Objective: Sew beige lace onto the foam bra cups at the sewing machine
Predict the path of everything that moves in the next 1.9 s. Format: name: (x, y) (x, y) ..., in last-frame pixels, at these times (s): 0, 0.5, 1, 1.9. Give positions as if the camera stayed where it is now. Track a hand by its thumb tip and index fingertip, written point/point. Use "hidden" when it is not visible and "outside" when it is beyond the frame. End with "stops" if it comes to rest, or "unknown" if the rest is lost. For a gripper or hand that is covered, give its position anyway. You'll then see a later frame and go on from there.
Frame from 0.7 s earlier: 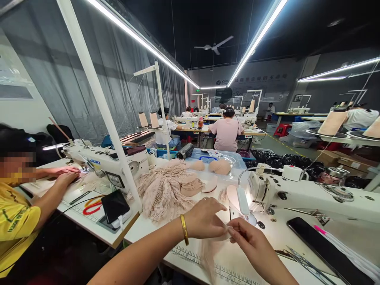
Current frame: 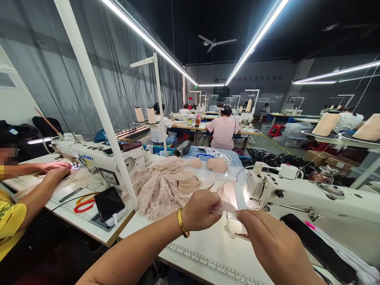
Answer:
foam bra cup with beige lace: (226, 210) (232, 228) (232, 231) (233, 231)
left hand: (221, 210)/(214, 212) (226, 229)/(224, 228) (232, 227)/(227, 227) (235, 227)/(233, 227)
right hand: (248, 224)/(234, 216) (241, 229)/(231, 227) (253, 231)/(239, 227) (249, 228)/(242, 227)

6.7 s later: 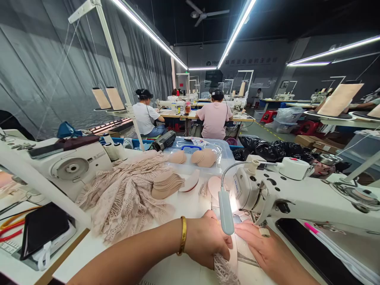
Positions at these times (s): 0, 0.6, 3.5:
foam bra cup with beige lace: (227, 260) (226, 260) (230, 243)
left hand: (220, 265)/(217, 262) (217, 260)/(216, 258) (220, 244)/(220, 238)

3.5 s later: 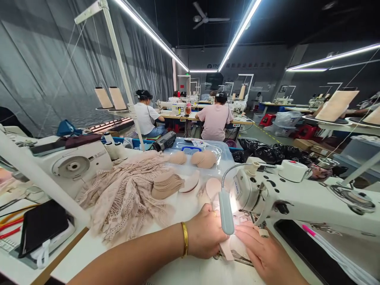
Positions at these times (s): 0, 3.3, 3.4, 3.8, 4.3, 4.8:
foam bra cup with beige lace: (229, 244) (229, 240) (229, 240) (216, 201) (207, 206) (212, 255)
right hand: (249, 240)/(233, 230) (246, 245)/(234, 242) (244, 244)/(232, 238) (240, 238)/(231, 227) stops

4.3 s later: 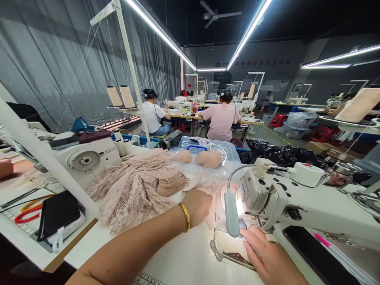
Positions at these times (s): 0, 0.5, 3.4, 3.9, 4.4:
foam bra cup with beige lace: (212, 206) (215, 256) hidden hidden hidden
beige lace piece: hidden hidden (138, 200) (130, 182) (154, 223)
left hand: (207, 212)/(207, 209) (229, 239)/(224, 239) (124, 212)/(128, 198) (119, 154)/(119, 154) (160, 220)/(159, 208)

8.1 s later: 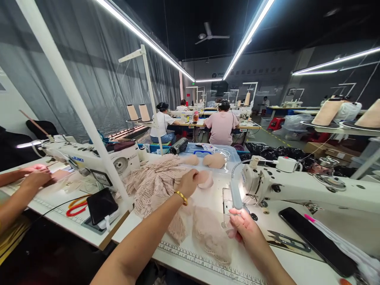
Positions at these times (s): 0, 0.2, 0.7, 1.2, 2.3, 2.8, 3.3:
beige lace piece: (211, 233) (213, 233) (216, 252) (236, 269) (233, 226) (235, 225) (216, 194)
single beige foam cup piece: (205, 179) (211, 188) (213, 228) (214, 257) (236, 221) (236, 221) (234, 210)
left hand: (202, 175)/(202, 177) (198, 199)/(203, 198) (206, 252)/(210, 247) (220, 250)/(222, 235) (230, 222)/(227, 223) (236, 225)/(230, 224) (240, 216)/(236, 217)
right hand: (232, 211)/(228, 213) (237, 210)/(231, 212) (231, 224)/(232, 217) (235, 238)/(229, 225) (251, 227)/(238, 223) (251, 227)/(238, 220) (253, 223)/(240, 215)

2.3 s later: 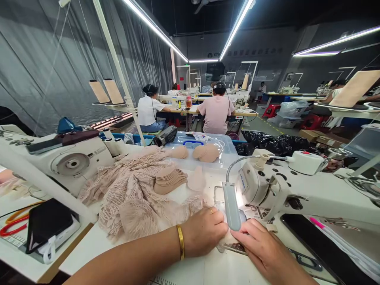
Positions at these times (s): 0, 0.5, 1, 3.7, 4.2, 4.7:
beige lace piece: (224, 239) (227, 238) (206, 197) (180, 272) (190, 268) (232, 268)
single beige foam cup piece: (229, 236) (229, 236) (226, 220) outside outside outside
left hand: (222, 233)/(218, 234) (228, 238)/(221, 236) (233, 227)/(229, 227) (197, 266)/(205, 257) (217, 277)/(220, 261) outside
right hand: (247, 241)/(232, 236) (247, 241)/(231, 233) (249, 234)/(234, 224) unknown

